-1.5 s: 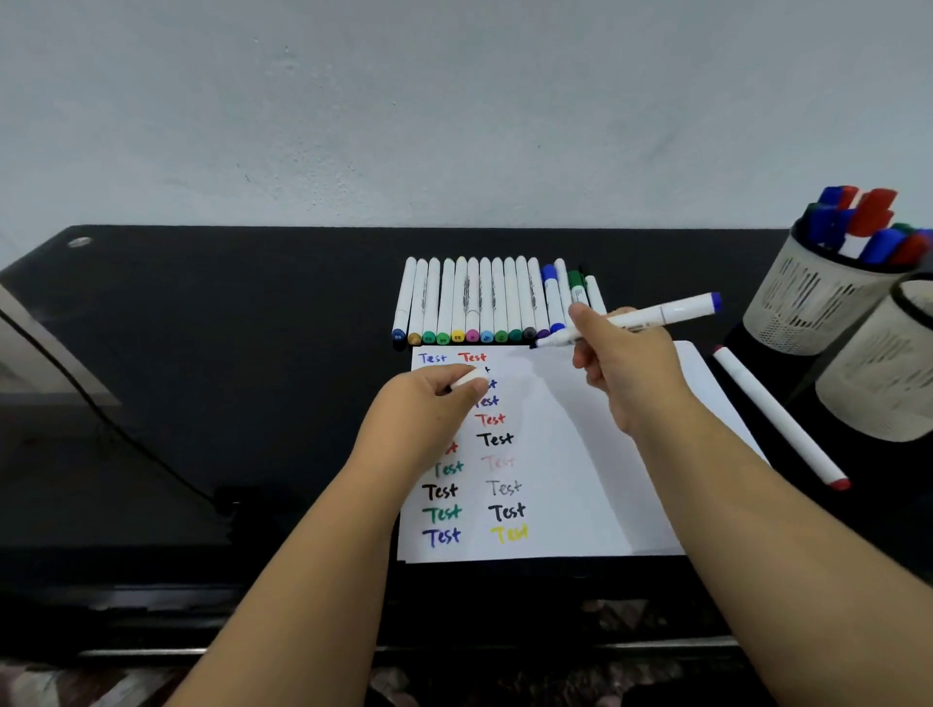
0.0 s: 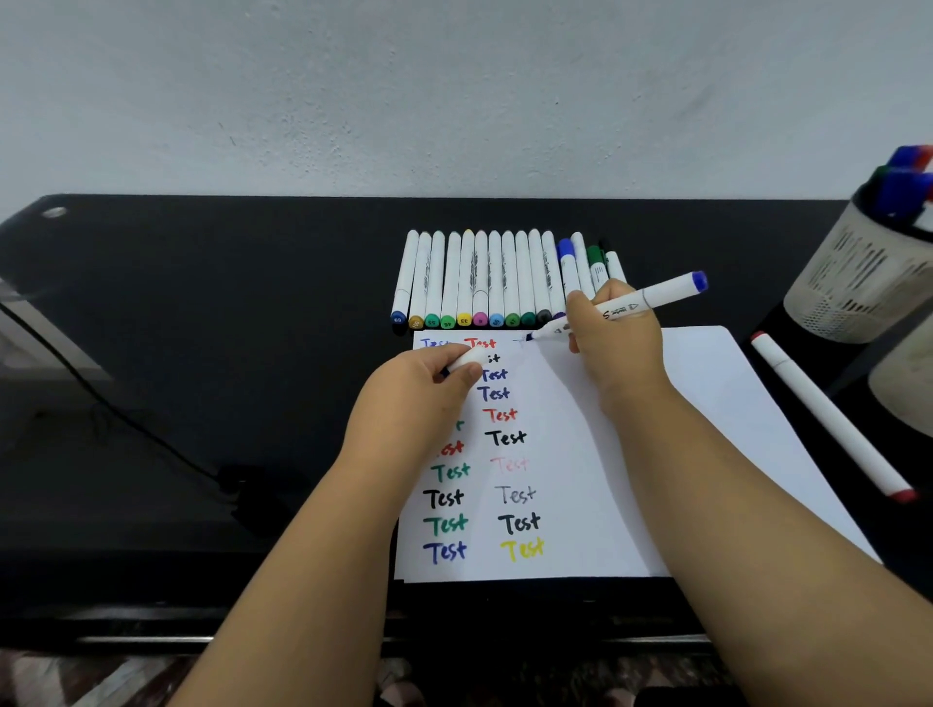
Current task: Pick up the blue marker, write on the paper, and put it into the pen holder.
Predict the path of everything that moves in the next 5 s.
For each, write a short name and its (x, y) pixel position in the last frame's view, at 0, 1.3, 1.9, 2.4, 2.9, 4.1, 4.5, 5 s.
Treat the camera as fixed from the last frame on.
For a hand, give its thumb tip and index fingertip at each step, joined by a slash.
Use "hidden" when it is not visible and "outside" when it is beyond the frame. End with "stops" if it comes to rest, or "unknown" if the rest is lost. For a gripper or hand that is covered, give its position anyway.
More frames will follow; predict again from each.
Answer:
white marker with blue end: (621, 306) (637, 304) (626, 304) (627, 308) (626, 307) (622, 312) (617, 313) (649, 304)
right hand: (571, 299)/(592, 318) (595, 296)/(609, 313) (577, 303)/(604, 318) (571, 312)/(600, 321) (561, 298)/(589, 312) (564, 304)/(598, 321) (560, 306)/(592, 322) (584, 295)/(616, 311)

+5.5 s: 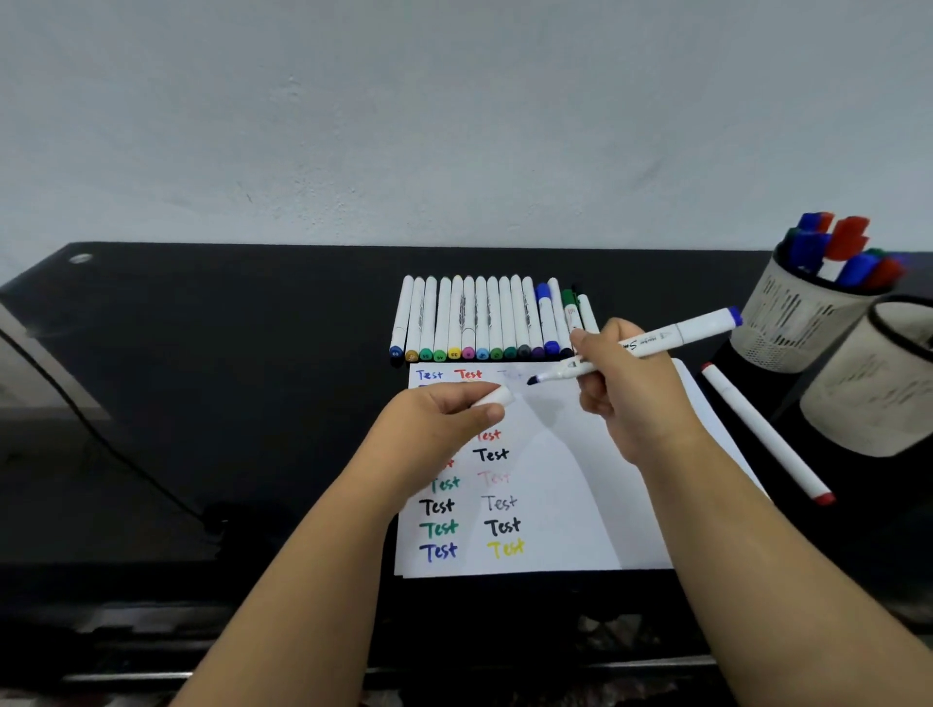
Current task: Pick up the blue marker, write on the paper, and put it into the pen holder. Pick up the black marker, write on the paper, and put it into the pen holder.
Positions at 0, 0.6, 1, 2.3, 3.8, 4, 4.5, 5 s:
white marker with blue end: (637, 347) (582, 391) (568, 405) (535, 402) (746, 425) (743, 423) (752, 419) (739, 391)
white marker cap: (493, 399) (490, 420) (482, 427) (459, 415) (707, 379) (706, 376) (713, 376) (717, 375)
left hand: (504, 401)/(510, 386) (507, 420)/(505, 399) (495, 426)/(494, 418) (467, 415)/(475, 400) (582, 428)/(554, 379) stops
right hand: (570, 334)/(607, 357) (521, 387)/(548, 407) (536, 409)/(554, 411) (577, 390)/(583, 385) (753, 433)/(758, 423) (758, 432)/(762, 416) (761, 434)/(763, 416) (728, 424)/(730, 426)

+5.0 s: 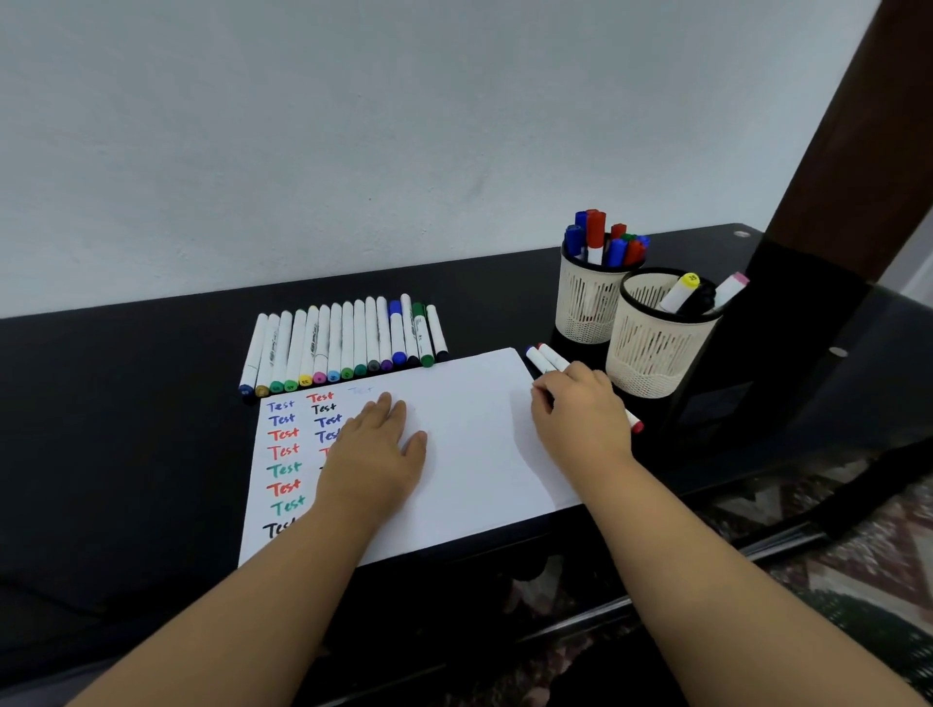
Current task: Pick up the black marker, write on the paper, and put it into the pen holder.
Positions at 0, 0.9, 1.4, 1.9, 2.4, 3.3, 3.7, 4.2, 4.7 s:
white marker with blue end: (545, 366) hidden hidden (573, 396) stops
black whiteboard marker: (436, 327) (437, 322) (466, 331) (456, 414) (423, 423) (394, 420) (383, 423) (368, 427) (418, 403)
black marker cap: hidden (423, 298) (439, 345) (393, 453) (366, 474) (347, 470) (335, 474) (320, 481) (286, 487)
left hand: (419, 424)/(399, 388) (417, 421)/(397, 382) (421, 425)/(396, 385) (408, 449)/(413, 431) (382, 471)/(388, 458) (349, 464)/(356, 491) (337, 468)/(343, 494) (321, 475)/(330, 507) (298, 475)/(299, 454)
right hand: (543, 395)/(545, 396) (461, 339)/(429, 333) (471, 329)/(476, 317) (491, 373)/(488, 391) (401, 399)/(405, 430) (377, 405)/(379, 430) (365, 408)/(366, 431) (351, 413)/(356, 433) (399, 390)/(401, 411)

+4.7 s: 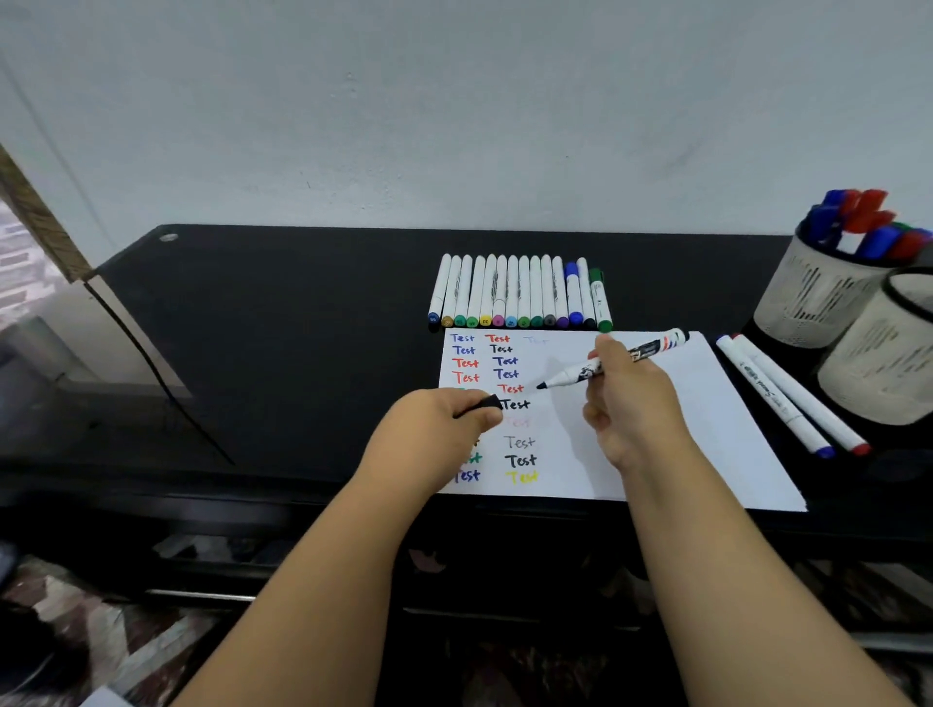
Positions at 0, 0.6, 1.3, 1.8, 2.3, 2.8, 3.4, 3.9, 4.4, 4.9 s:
black whiteboard marker: (612, 361) (622, 308) (589, 321) (600, 319) (603, 319) (611, 317) (622, 313) (602, 295) (562, 311) (556, 320)
black marker cap: (480, 407) (477, 348) (478, 345) (482, 347) (483, 349) (483, 349) (485, 353) (500, 347) (490, 342) (484, 342)
left hand: (501, 398)/(495, 381) (491, 340)/(491, 337) (491, 338)/(494, 335) (494, 340)/(496, 335) (495, 342)/(499, 339) (495, 342)/(499, 339) (497, 348)/(499, 336) (518, 350)/(513, 327) (513, 347)/(509, 325) (500, 344)/(502, 324)
right hand: (595, 344)/(601, 364) (579, 292)/(590, 306) (554, 311)/(572, 329) (569, 318)/(587, 327) (574, 318)/(592, 327) (581, 319)/(599, 327) (593, 318)/(607, 321) (559, 289)/(588, 303) (515, 304)/(542, 320) (526, 310)/(552, 326)

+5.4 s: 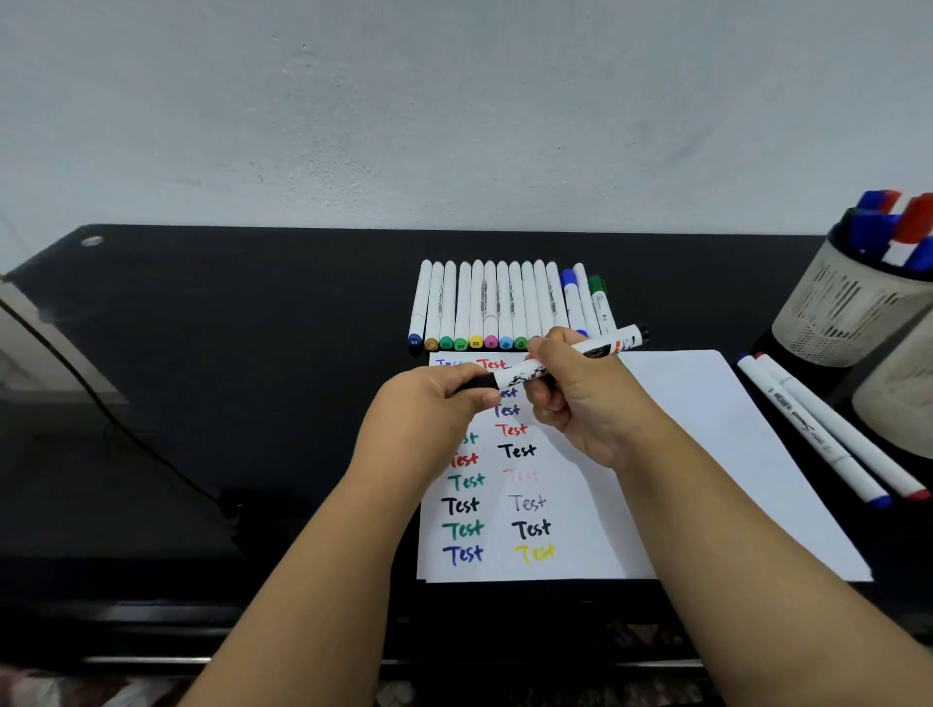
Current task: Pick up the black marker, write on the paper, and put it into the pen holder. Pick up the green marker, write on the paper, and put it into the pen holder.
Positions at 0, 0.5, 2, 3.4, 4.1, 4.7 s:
black whiteboard marker: (560, 360) (541, 369) outside hidden outside outside
left hand: (492, 380)/(499, 360) (504, 389)/(492, 364) (691, 434)/(644, 371) (668, 420)/(619, 368) (581, 398)/(559, 347) (578, 398)/(558, 343)
right hand: (523, 342)/(551, 362) (585, 362)/(603, 337) outside outside (671, 325)/(652, 324) (632, 333)/(586, 310)

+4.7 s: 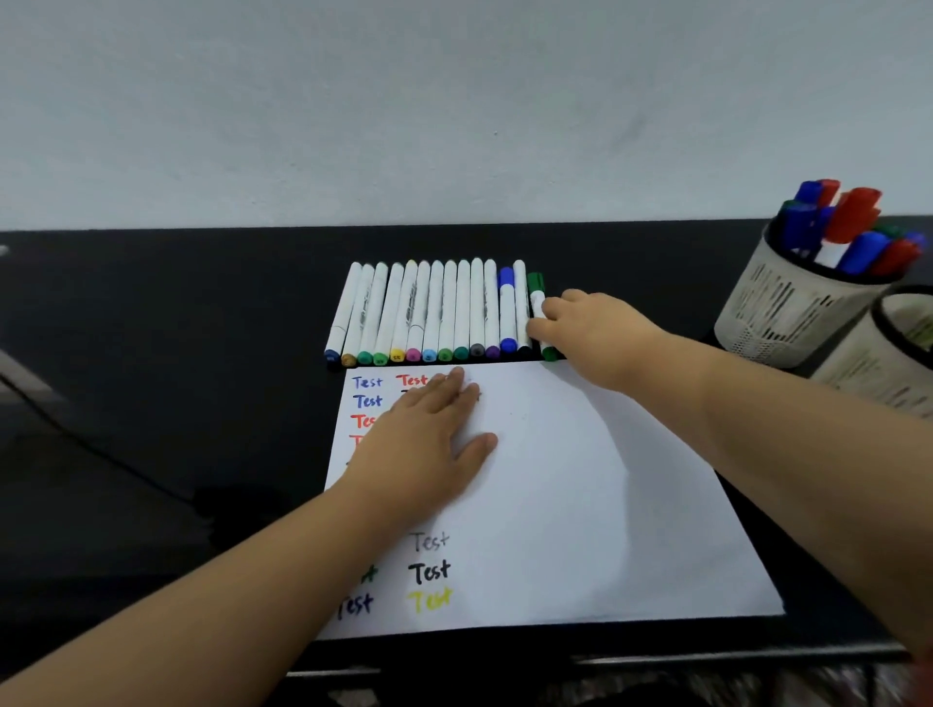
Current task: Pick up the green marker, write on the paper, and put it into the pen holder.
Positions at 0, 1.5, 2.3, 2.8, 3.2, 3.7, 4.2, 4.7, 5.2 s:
green whiteboard marker: (542, 315) (531, 470) (499, 467) (500, 465) (489, 468) (471, 469) (542, 429) (571, 396) (536, 368)
green marker cap: (536, 281) (455, 512) (431, 520) (437, 527) (425, 527) (399, 545) (342, 557) (369, 431) (390, 420)
left hand: (495, 419)/(479, 357) (475, 520)/(452, 456) (444, 527)/(438, 481) (444, 516)/(455, 542) (428, 509)/(437, 557) (406, 527)/(422, 561) (349, 530)/(361, 576) (376, 426)/(384, 415) (399, 415)/(401, 391)
right hand: (565, 339)/(518, 315) (496, 432)/(499, 483) (475, 436)/(478, 476) (467, 429)/(482, 470) (460, 437)/(470, 473) (432, 433)/(448, 480) (510, 400)/(520, 430) (532, 357)/(527, 389) (497, 348)/(517, 380)

